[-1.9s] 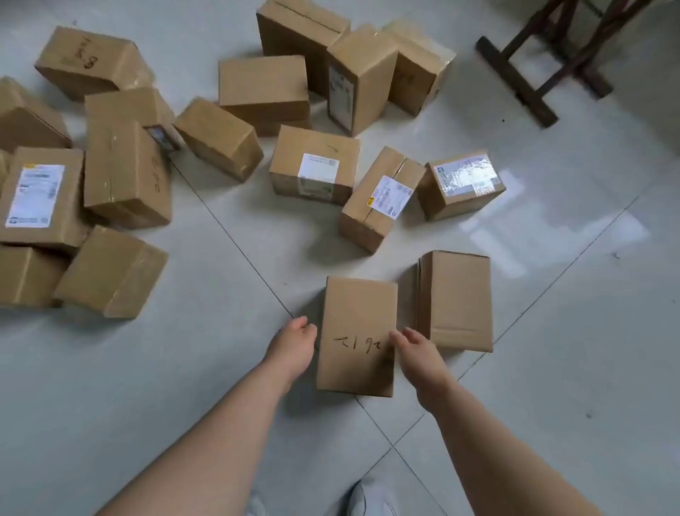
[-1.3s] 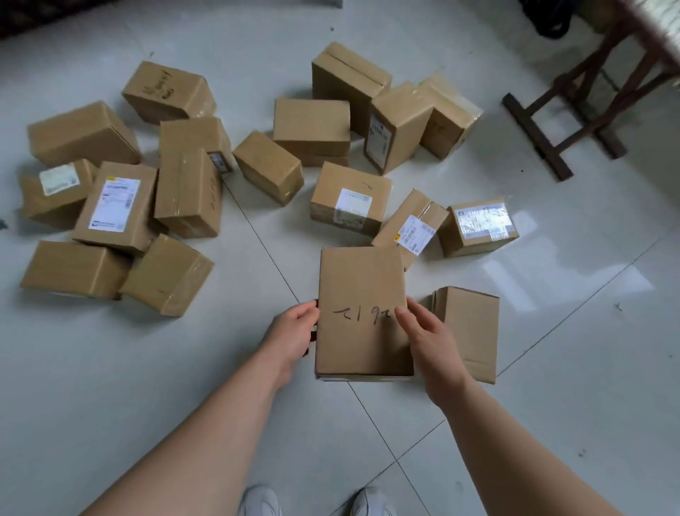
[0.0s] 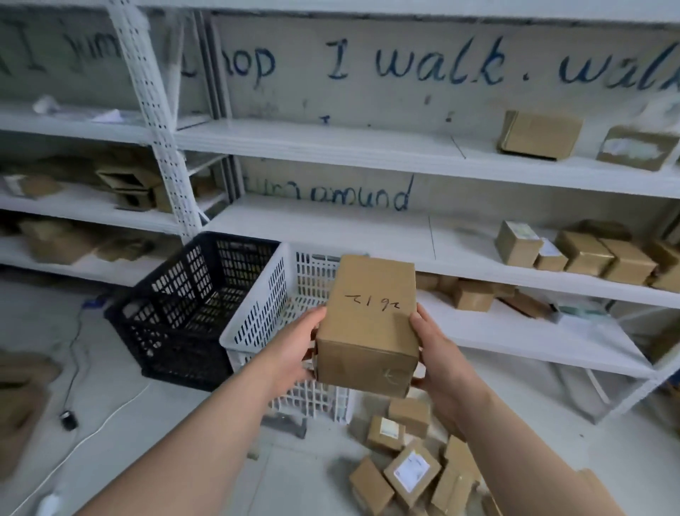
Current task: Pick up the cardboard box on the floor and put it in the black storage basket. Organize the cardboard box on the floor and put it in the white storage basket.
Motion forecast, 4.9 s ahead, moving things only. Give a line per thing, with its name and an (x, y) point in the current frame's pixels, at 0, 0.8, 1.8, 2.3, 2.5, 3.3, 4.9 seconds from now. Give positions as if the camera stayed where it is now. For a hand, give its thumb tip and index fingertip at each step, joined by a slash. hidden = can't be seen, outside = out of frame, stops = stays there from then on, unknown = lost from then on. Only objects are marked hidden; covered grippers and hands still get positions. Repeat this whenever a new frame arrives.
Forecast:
cardboard box marked 2612: (368, 322) (229, 248) (223, 282) (217, 281) (217, 281) hidden hidden
left hand: (327, 307)/(341, 306) (195, 233)/(203, 242) (201, 286)/(206, 285) (204, 256)/(209, 254) (219, 239)/(224, 238) (398, 359)/(405, 365) (402, 462)/(397, 454)
right hand: (414, 311)/(406, 297) (257, 232)/(255, 241) (234, 290)/(238, 287) (236, 262)/(241, 262) (251, 249)/(256, 249) (488, 440)/(485, 426) (433, 482)/(434, 483)

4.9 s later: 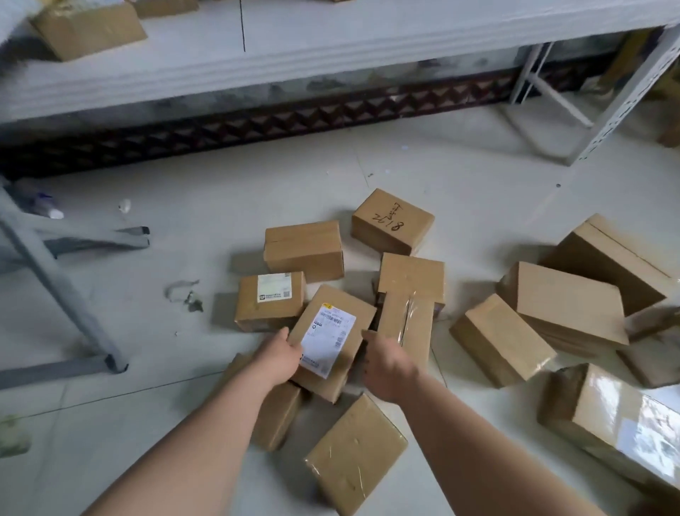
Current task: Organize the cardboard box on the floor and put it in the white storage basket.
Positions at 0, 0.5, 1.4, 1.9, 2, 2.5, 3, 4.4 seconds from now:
large cardboard box with white and yellow label: (330, 340) (321, 327) (308, 330) (299, 321) (298, 324) (303, 339) (293, 331) (293, 331)
cardboard box marked 2614: (405, 330) (405, 330) (405, 330) (405, 330) (405, 330) (405, 330) (401, 347) (398, 346)
left hand: (297, 339)/(288, 326) (326, 363)/(291, 313) (298, 320)/(280, 331) (263, 323)/(281, 326) (258, 333)/(276, 328) (287, 344)/(283, 340) (367, 339)/(371, 326) (390, 325)/(381, 331)
right hand: (364, 347)/(366, 351) (363, 321)/(341, 336) (342, 320)/(317, 331) (361, 310)/(339, 311) (358, 310)/(337, 313) (353, 322)/(338, 329) (425, 335)/(430, 323) (446, 339)/(437, 336)

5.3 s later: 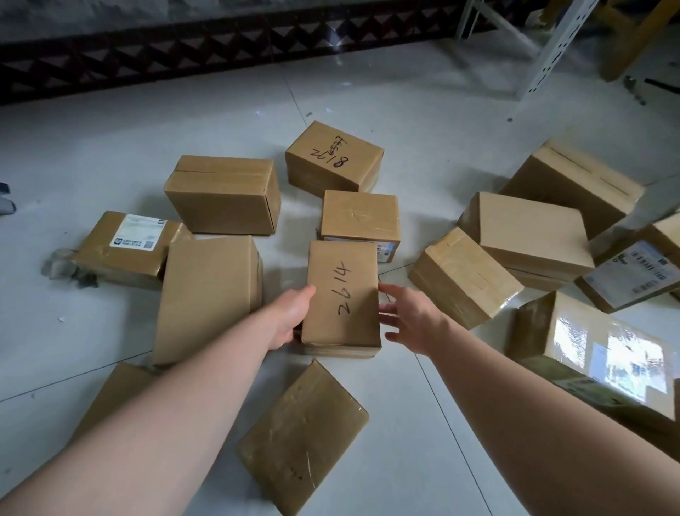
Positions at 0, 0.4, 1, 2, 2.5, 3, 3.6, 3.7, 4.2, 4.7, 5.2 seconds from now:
cardboard box marked 2614: (342, 297) (333, 311) stops
cardboard box wrapped in glossy tape: (303, 435) (303, 435) (283, 472) (125, 420) (117, 388) hidden hidden hidden hidden hidden hidden
brown cardboard box with white side label: (115, 394) (115, 394) (115, 394) (115, 394) (102, 469) hidden hidden hidden hidden hidden hidden
left hand: (311, 285)/(312, 295) (288, 375)/(283, 368) (238, 500)/(247, 509) (39, 365)/(99, 400) (8, 323)/(86, 369) unknown
right hand: (383, 288)/(375, 291) (373, 369)/(368, 380) (328, 409)/(321, 426) (195, 373)/(199, 415) (201, 331)/(199, 375) unknown

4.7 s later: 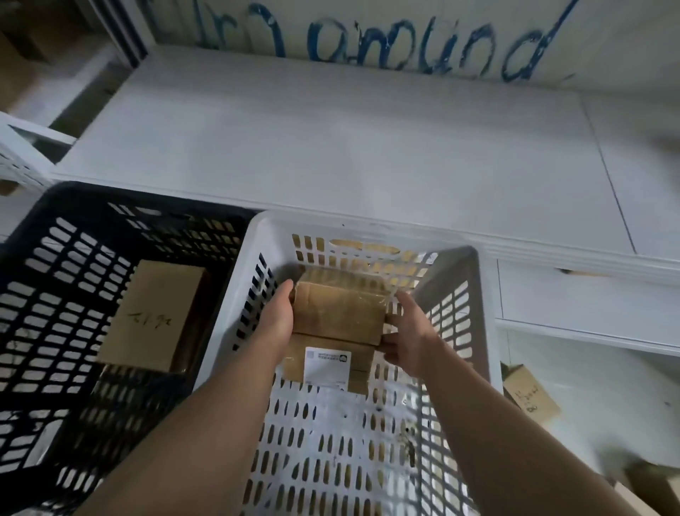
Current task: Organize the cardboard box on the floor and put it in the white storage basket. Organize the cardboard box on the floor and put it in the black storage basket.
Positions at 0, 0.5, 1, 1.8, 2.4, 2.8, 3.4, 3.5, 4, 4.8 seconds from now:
cardboard box marked 2614: outside outside outside outside outside (510, 499) (577, 502) (596, 498) (574, 416) (560, 396)
cardboard box marked 2618: (528, 395) (528, 395) (528, 395) (528, 395) (528, 395) (528, 395) (528, 395) (528, 395) (529, 403) (531, 417)
left hand: (290, 274)/(296, 293) (322, 296)/(330, 291) outside outside (508, 492)/(496, 488) (488, 494)/(486, 497) (538, 480)/(544, 486) (558, 469)/(559, 470) (545, 391)/(538, 380) (543, 369)/(526, 369)
right hand: (391, 290)/(372, 318) (432, 303)/(410, 308) outside outside (569, 511)/(561, 498) (540, 490)/(533, 474) outside/(600, 502) outside/(615, 499) (599, 441)/(588, 435) (590, 414)/(562, 403)

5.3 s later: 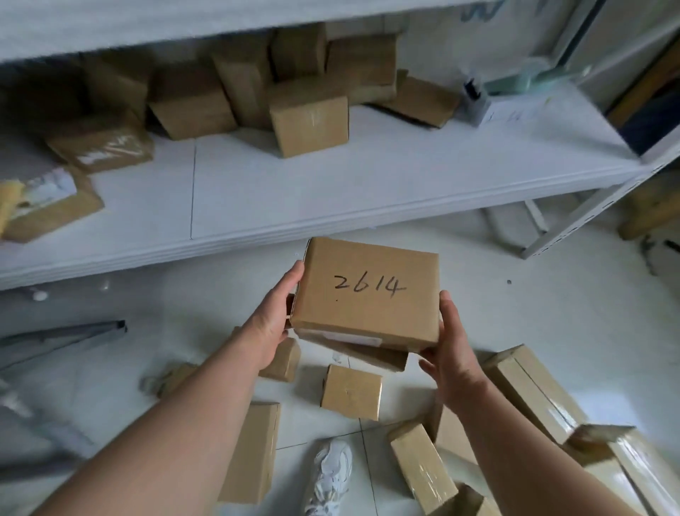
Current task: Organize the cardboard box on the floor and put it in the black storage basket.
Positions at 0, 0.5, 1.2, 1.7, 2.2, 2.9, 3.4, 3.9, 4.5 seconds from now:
cardboard box marked 2614: (368, 293) hidden hidden hidden hidden hidden outside hidden hidden

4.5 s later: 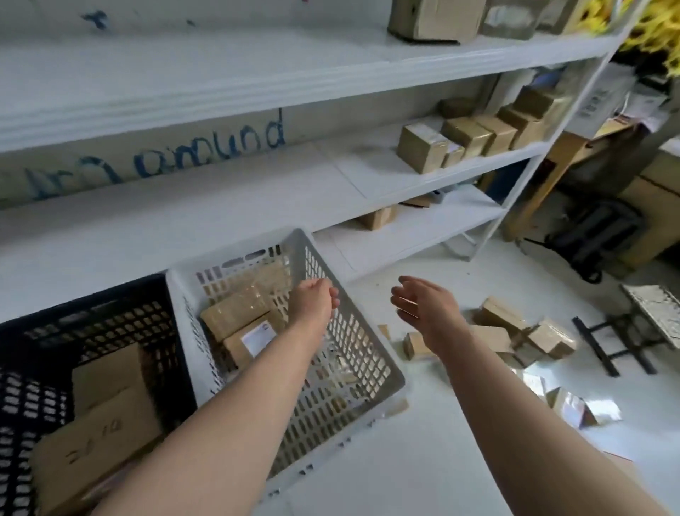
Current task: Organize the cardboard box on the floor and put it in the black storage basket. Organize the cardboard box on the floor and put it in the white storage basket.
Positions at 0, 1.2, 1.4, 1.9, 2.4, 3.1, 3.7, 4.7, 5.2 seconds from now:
small narrow taped cardboard box: (481, 358) (481, 358) (481, 358) (481, 358) (476, 362) (458, 334) (429, 337) (445, 318) (505, 267)
small cardboard box with side shipping label: (430, 347) (430, 347) (430, 347) (430, 347) (430, 347) (430, 347) (430, 347) (451, 334) (516, 289)
left hand: (325, 286)/(336, 290) (546, 271)/(554, 274) (548, 278)/(556, 281) (487, 331)/(493, 333) (461, 350)/(456, 349) (441, 326)/(446, 333) (415, 335)/(412, 340) (426, 320)/(431, 327) (483, 269)/(492, 285)
right hand: (405, 289)/(396, 282) (637, 296)/(629, 293) (624, 301)/(615, 302) (543, 340)/(542, 339) (491, 361)/(491, 364) (474, 328)/(470, 330) (449, 332)/(445, 333) (462, 310)/(453, 315) (525, 252)/(513, 264)

